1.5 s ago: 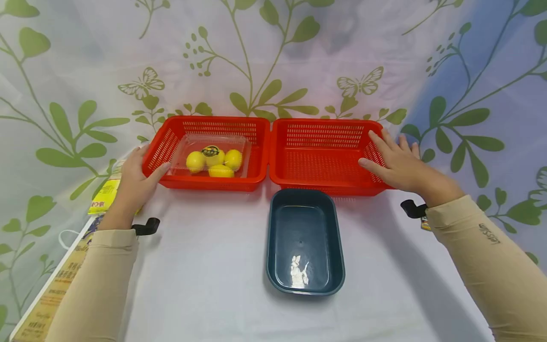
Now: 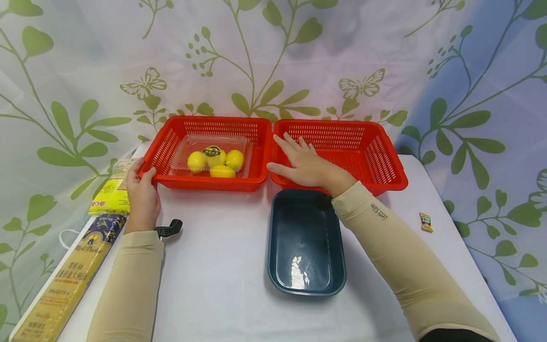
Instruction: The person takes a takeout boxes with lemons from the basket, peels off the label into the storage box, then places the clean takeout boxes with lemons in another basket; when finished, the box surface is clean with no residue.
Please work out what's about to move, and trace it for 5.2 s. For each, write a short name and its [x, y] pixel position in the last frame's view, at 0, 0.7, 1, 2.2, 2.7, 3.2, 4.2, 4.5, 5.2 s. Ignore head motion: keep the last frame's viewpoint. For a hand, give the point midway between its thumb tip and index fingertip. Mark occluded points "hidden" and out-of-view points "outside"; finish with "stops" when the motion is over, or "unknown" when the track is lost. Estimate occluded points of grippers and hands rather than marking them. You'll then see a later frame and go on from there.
clear plastic takeout box of lemons: [211, 156] [211, 156] [211, 156] [210, 156] [206, 156] [206, 155] [203, 145] [206, 145] [203, 153]
round black and gold label sticker: [212, 151] [212, 151] [212, 151] [211, 150] [208, 149] [209, 147] [207, 135] [211, 132] [209, 141]
right hand: [276, 152] [231, 152] [228, 155] [235, 149] [234, 147] [235, 144] [238, 136] [241, 134] [247, 143]

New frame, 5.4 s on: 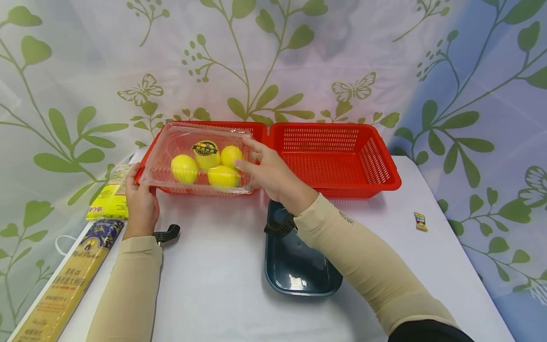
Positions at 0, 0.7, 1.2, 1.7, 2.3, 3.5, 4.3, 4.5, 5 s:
clear plastic takeout box of lemons: [198, 159] [196, 175] [199, 193] [200, 211] [206, 219] [211, 227] [206, 229] stops
round black and gold label sticker: [204, 148] [202, 164] [206, 181] [205, 199] [209, 207] [209, 219] stops
right hand: [242, 149] [242, 165] [247, 182] [246, 199] [248, 206] [244, 216] [242, 223] stops

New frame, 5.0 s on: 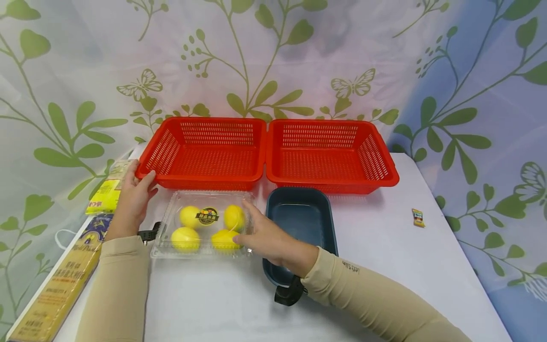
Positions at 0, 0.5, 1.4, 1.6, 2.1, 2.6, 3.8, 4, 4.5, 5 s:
left hand: [146, 165] [149, 186] [178, 214] stops
right hand: [240, 219] [241, 219] [240, 219] [240, 219] [226, 207] [214, 204] [212, 215] stops

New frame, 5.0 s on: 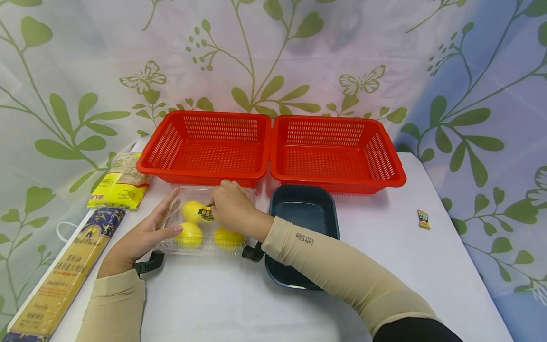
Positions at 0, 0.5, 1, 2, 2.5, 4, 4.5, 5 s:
round black and gold label sticker: [207, 213] [207, 218] [208, 216] [293, 223] [298, 226] stops
right hand: [215, 208] [212, 210] [214, 213] [296, 218] [302, 219] [309, 203] [342, 188] [364, 182]

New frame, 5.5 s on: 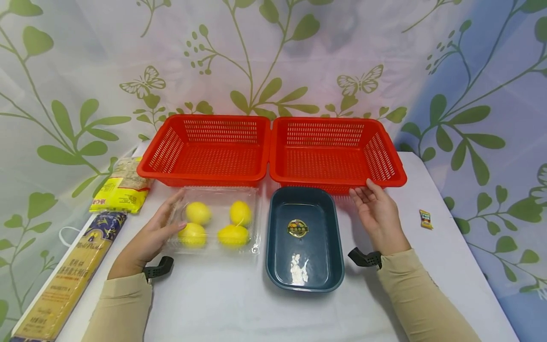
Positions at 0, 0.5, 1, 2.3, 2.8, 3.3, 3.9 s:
clear plastic takeout box of lemons: [214, 220] [220, 219] [207, 227] [309, 152] [331, 144] [330, 152] hidden
left hand: [187, 208] [183, 203] [165, 218] [261, 138] [295, 128] [302, 133] unknown

